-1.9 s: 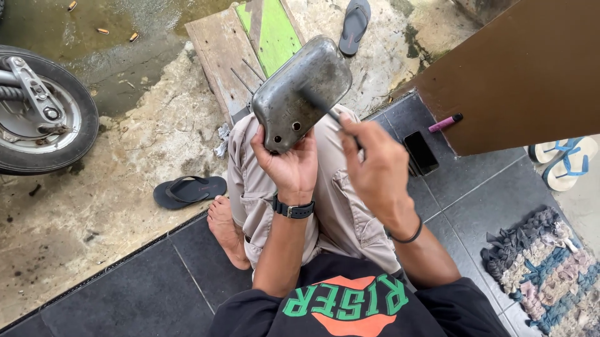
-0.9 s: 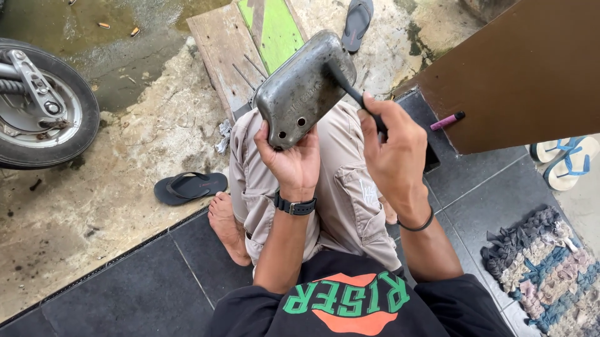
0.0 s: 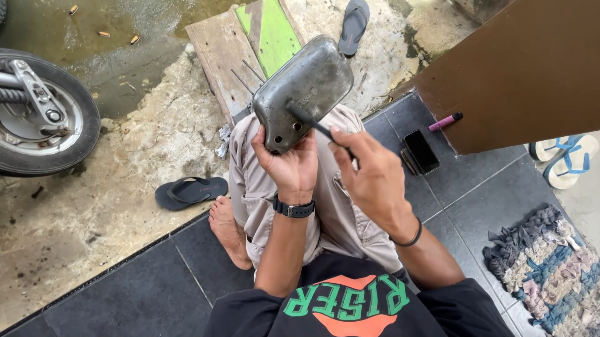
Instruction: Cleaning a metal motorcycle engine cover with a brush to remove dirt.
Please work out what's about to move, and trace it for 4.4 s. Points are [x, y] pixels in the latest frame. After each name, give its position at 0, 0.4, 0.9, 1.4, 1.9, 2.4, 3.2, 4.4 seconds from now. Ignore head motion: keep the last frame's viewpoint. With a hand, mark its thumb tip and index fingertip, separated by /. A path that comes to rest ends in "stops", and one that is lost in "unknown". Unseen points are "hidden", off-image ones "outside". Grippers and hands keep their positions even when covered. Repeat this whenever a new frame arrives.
black cleaning brush: [319, 127] [320, 125] [344, 100] [319, 126] [349, 107] [328, 145] [360, 111] [355, 112]
right hand: [330, 146]/[332, 136] [331, 145]/[331, 134] [354, 119]/[355, 110] [332, 147]/[330, 135] [363, 132]/[360, 124] [342, 162]/[341, 153] [372, 134]/[371, 125] [365, 132]/[366, 124]

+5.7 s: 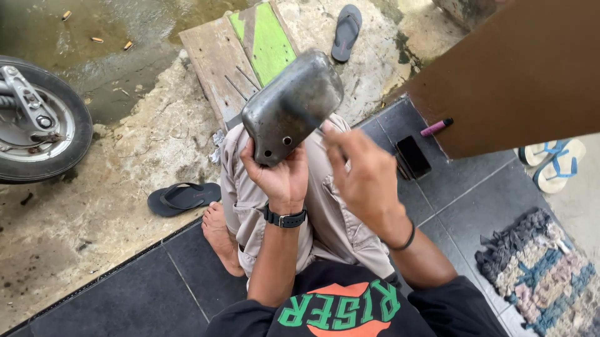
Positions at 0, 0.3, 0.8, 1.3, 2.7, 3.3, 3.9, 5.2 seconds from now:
gray metal engine cover: [292, 105] [288, 106] [292, 103] [292, 104] [296, 107] [304, 121] [306, 121] [297, 107]
black cleaning brush: [319, 122] [331, 119] [286, 154] [323, 116] [299, 154] [355, 115] [359, 114] [313, 148]
left hand: [248, 139]/[259, 128] [247, 142]/[257, 131] [249, 144]/[259, 138] [249, 140]/[259, 129] [257, 150]/[262, 135] [268, 167]/[277, 167] [270, 167]/[274, 173] [254, 147]/[262, 126]
right hand: [325, 143]/[322, 136] [339, 137]/[338, 129] [305, 169]/[305, 164] [339, 135]/[335, 129] [313, 168]/[314, 164] [368, 133]/[368, 126] [377, 136]/[380, 119] [327, 159]/[322, 154]

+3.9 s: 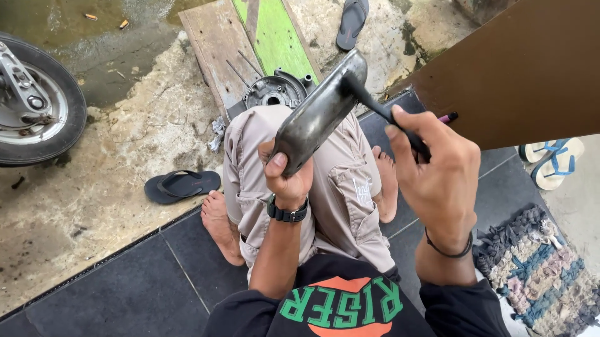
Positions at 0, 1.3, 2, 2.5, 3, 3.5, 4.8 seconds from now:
gray metal engine cover: [320, 112] [309, 98] [305, 93] [300, 90] [298, 92] [298, 90] [293, 88]
black cleaning brush: [378, 108] [327, 140] [315, 145] [337, 119] [341, 121] [345, 120] [318, 138]
left hand: [280, 157]/[283, 164] [262, 136]/[271, 116] [258, 130]/[268, 116] [255, 127]/[269, 116] [255, 129]/[267, 117] [254, 127]/[269, 117] [252, 133]/[266, 120]
right hand: [395, 131]/[399, 114] [340, 153]/[336, 148] [325, 158]/[327, 151] [353, 140]/[348, 133] [354, 141]/[352, 134] [357, 132]/[356, 124] [329, 149]/[332, 155]

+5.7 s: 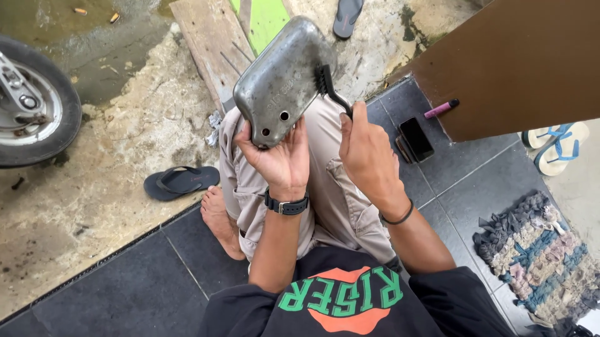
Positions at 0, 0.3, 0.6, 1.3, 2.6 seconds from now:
black cleaning brush: [336, 96] [317, 114] [349, 94] [344, 89] [340, 86]
right hand: [347, 115]/[351, 117] [332, 136]/[346, 137] [363, 113]/[354, 116] [361, 102]/[353, 88] [337, 91]/[346, 90]

